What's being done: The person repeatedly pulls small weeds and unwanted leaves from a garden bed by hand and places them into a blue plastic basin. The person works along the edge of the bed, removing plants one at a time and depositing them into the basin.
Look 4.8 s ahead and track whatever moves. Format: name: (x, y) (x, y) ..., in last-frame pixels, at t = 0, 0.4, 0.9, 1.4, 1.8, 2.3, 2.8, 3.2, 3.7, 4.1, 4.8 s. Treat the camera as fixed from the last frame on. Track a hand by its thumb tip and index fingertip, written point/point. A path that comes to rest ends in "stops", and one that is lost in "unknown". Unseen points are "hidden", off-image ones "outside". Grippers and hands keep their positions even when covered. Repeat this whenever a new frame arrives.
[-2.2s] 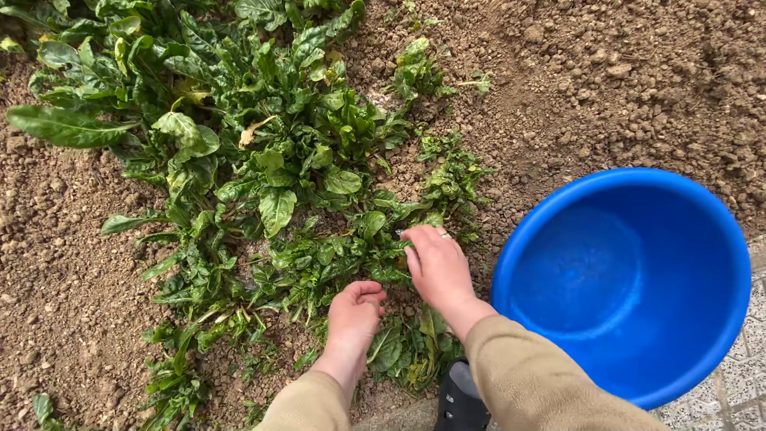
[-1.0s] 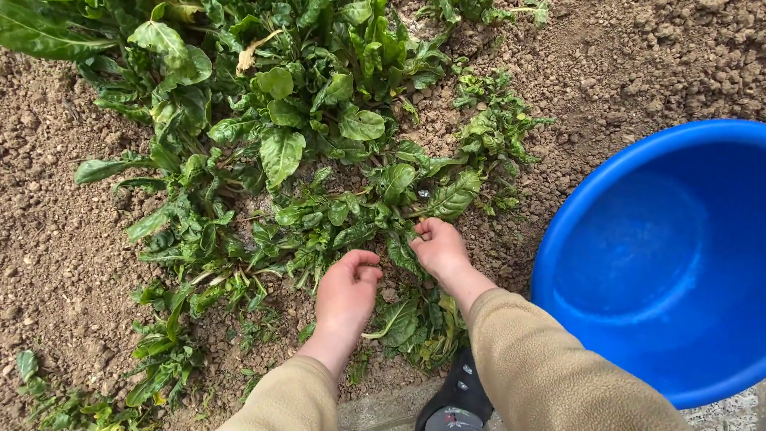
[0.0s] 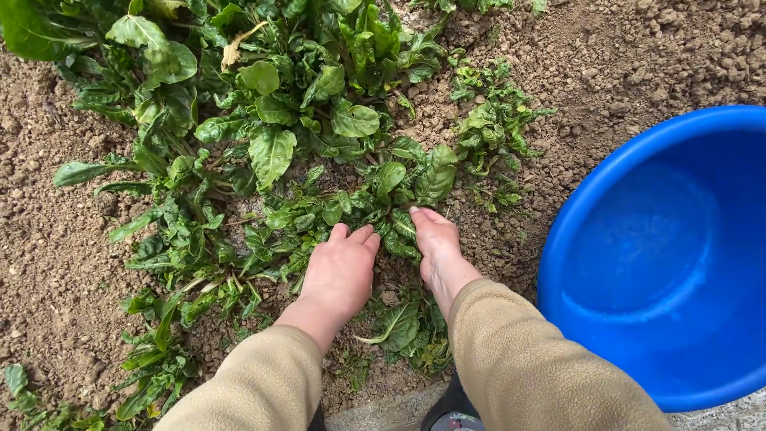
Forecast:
broad crinkled leaf with thin stem: (438, 176) (433, 176) (428, 187) (454, 168) (640, 210) (594, 220) stops
narrow crinkled leaf with white rib: hidden hidden hidden (425, 232) (425, 232) (425, 232) (425, 232) (425, 232) (388, 240) (399, 253) (407, 255)
left hand: (361, 270)/(374, 239) (366, 270)/(375, 238) (369, 268)/(378, 237) (395, 252)/(401, 228) (389, 257)/(395, 245) (393, 254)/(401, 248) (396, 292)/(417, 262) (355, 266)/(367, 244) (320, 243)/(332, 231) (330, 237)/(343, 228) (352, 246)/(364, 239)
right hand: (413, 209)/(417, 212) (407, 210)/(406, 211) (412, 222)/(412, 221) (442, 213)/(441, 211) (608, 256)/(605, 255) (611, 263)/(609, 261) (448, 226)/(442, 222) (399, 229)/(403, 219) (395, 225)/(400, 229) (397, 225)/(394, 234) (403, 219)/(399, 228)

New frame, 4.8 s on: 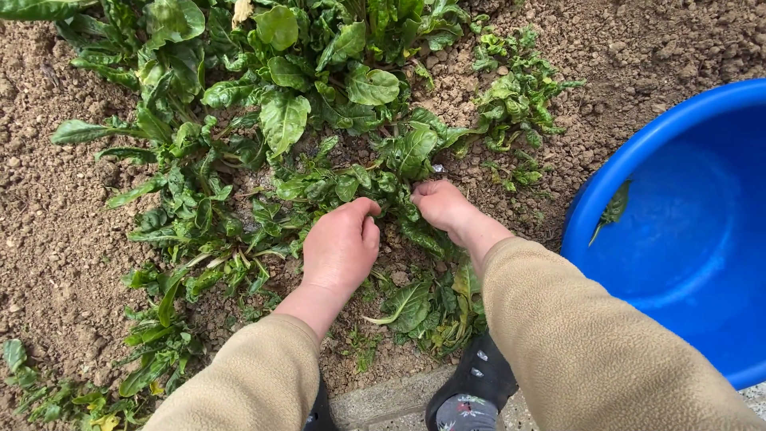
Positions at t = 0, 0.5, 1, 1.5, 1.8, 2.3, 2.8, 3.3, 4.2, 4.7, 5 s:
narrow crinkled leaf with white rib: (424, 235) (463, 251) (500, 200) (716, 213) (679, 256) (663, 249) (655, 213) hidden hidden hidden hidden
pointed dark green leaf: hidden hidden (415, 218) (415, 218) (415, 218) (415, 218) (415, 218) (415, 218) (405, 234) (396, 244) (400, 244)
left hand: (368, 223)/(379, 216) (389, 232)/(397, 228) (425, 227)/(419, 242) (426, 240)/(412, 249) (416, 250)/(415, 260) (408, 274)/(412, 276) (389, 274)/(391, 272) (393, 257)/(397, 258) (402, 261)/(391, 252) (397, 263)/(390, 256) (374, 250)/(383, 241)
right hand: (416, 200)/(412, 209) (427, 195)/(422, 198) (510, 165)/(505, 165) (690, 258)/(695, 254) (666, 291)/(674, 289) (651, 277)/(661, 275) (650, 247)/(664, 245) (644, 201)/(646, 189) (443, 251)/(427, 243) (393, 217)/(406, 226) (397, 217)/(410, 219)

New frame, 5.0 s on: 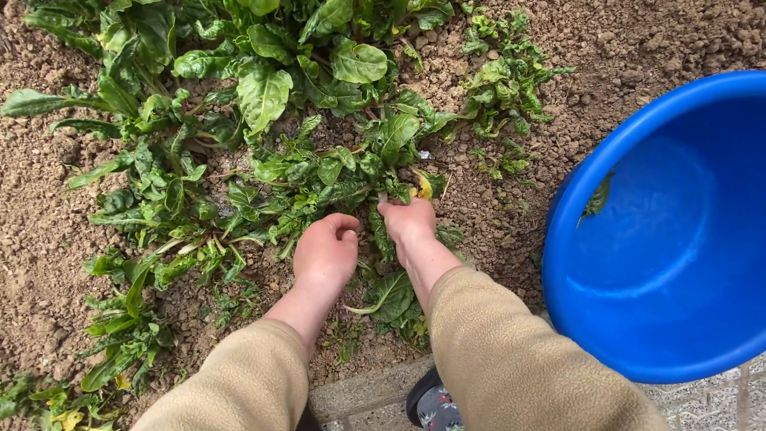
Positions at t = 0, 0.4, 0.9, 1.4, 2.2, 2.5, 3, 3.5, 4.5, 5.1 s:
pointed dark green leaf: (382, 233) (398, 239) (395, 239) hidden hidden hidden (643, 248) (569, 242) stops
left hand: (354, 238)/(365, 230) (380, 205)/(383, 200) (389, 200)/(374, 206) (374, 202)/(370, 207) (368, 197)/(363, 199) (385, 203)/(374, 208) (359, 290)/(359, 296) (370, 330)/(362, 299) (360, 325)/(366, 324) (360, 349)/(365, 346)
right hand: (380, 205)/(393, 208) (390, 206)/(392, 205) (384, 205)/(386, 204) (380, 199)/(392, 203) (386, 231)/(389, 218) (400, 217)/(402, 223) (685, 216)/(689, 218) (636, 250)/(644, 242) (387, 306)/(387, 310) (375, 320)/(382, 317)

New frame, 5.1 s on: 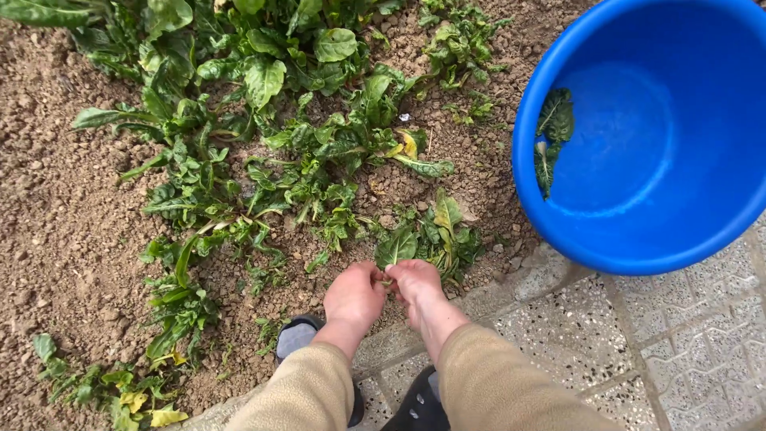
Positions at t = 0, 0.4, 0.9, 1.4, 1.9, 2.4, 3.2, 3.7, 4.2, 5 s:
oval leaf with long white stalk: (396, 248) (406, 242) (448, 222) (594, 166) (637, 180) (567, 174) (567, 183) stops
green leaf with pale midrib: hidden hidden hidden hidden (399, 252) (399, 252) (399, 252) (399, 252) (399, 252) (413, 246)
left hand: (378, 288)/(382, 287) (385, 292)/(387, 289) (413, 280)/(412, 276) (425, 272)/(422, 267) (381, 283)/(383, 279) (377, 283)/(378, 280) (316, 325)/(320, 321) (365, 304)/(367, 300) (396, 281)/(394, 278) (426, 260)/(409, 260)
right hand: (389, 268)/(395, 267) (407, 264)/(404, 261) (445, 248)/(446, 246) (584, 185)/(590, 184) (630, 182)/(625, 190) (572, 182)/(571, 190) (503, 262)/(501, 266) (482, 248)/(480, 252) (450, 238)/(455, 236) (439, 233)/(445, 236)

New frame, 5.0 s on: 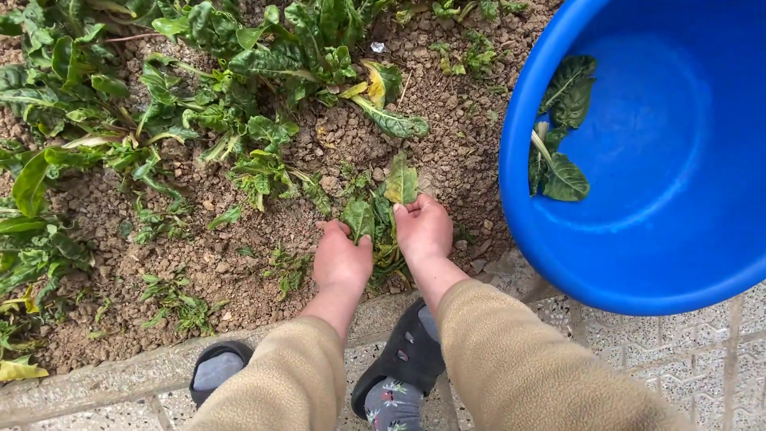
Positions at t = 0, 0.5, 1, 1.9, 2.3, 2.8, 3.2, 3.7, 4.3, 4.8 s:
yellowish green leaf: (402, 182) (417, 177) (505, 123) (540, 149) stops
green leaf with pale midrib: (358, 219) (357, 218) (344, 224) (342, 225) (342, 225) (337, 232) (329, 240) (312, 248) (378, 205) (622, 131)
left hand: (370, 239)/(350, 236) (370, 236)/(351, 236) (354, 263)/(338, 260) (317, 264)/(318, 266) (295, 251)/(296, 255) (327, 244)/(334, 247) (313, 209)/(319, 229) (312, 237)/(314, 219) (372, 182)/(372, 162) (345, 172)/(343, 161)
right hand: (395, 211)/(401, 216) (406, 207)/(407, 214) (486, 161)/(475, 169) (458, 155)/(444, 168) (350, 230)/(366, 219) (341, 242)/(351, 242) (337, 254)/(337, 244) (314, 274)/(316, 225) (398, 186)/(401, 170) (603, 125)/(618, 121)

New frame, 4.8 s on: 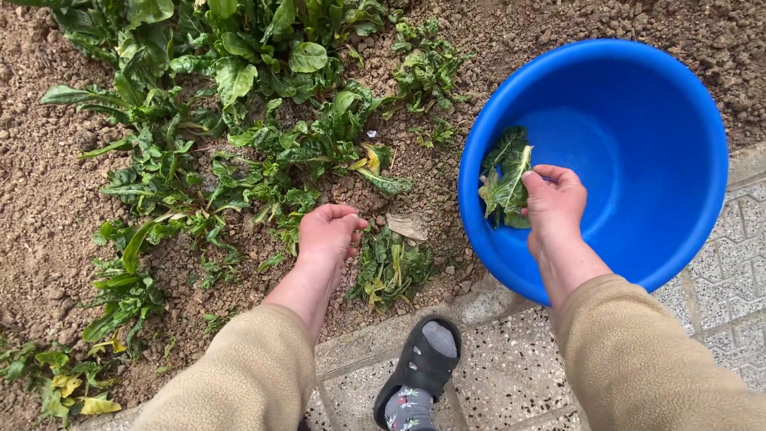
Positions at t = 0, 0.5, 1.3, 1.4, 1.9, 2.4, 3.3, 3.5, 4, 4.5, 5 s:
green leaf with pale midrib: (511, 187) (484, 192) stops
curled leaf with thick stalk: (388, 183) (388, 183) (368, 178) (367, 176) hidden hidden (457, 138) (512, 160) (495, 202) stops
left hand: (354, 222)/(352, 215) (336, 234)/(335, 228) (339, 200)/(340, 196) (339, 197)/(341, 194) (350, 182)/(357, 187) (356, 175)/(353, 176) (412, 157)/(418, 159) (424, 182)/(431, 181) (407, 217)/(413, 217) (386, 277)/(388, 276) (383, 284)/(386, 280)
right hand: (527, 175)/(537, 171) (496, 161)/(498, 161) (365, 182)/(370, 175) (363, 179)/(369, 178) (360, 177)/(360, 182) (353, 187)/(354, 193) (462, 148)/(462, 143) (515, 175)/(514, 169) (456, 203)/(454, 199) (391, 269)/(401, 267) (401, 259)/(416, 259)

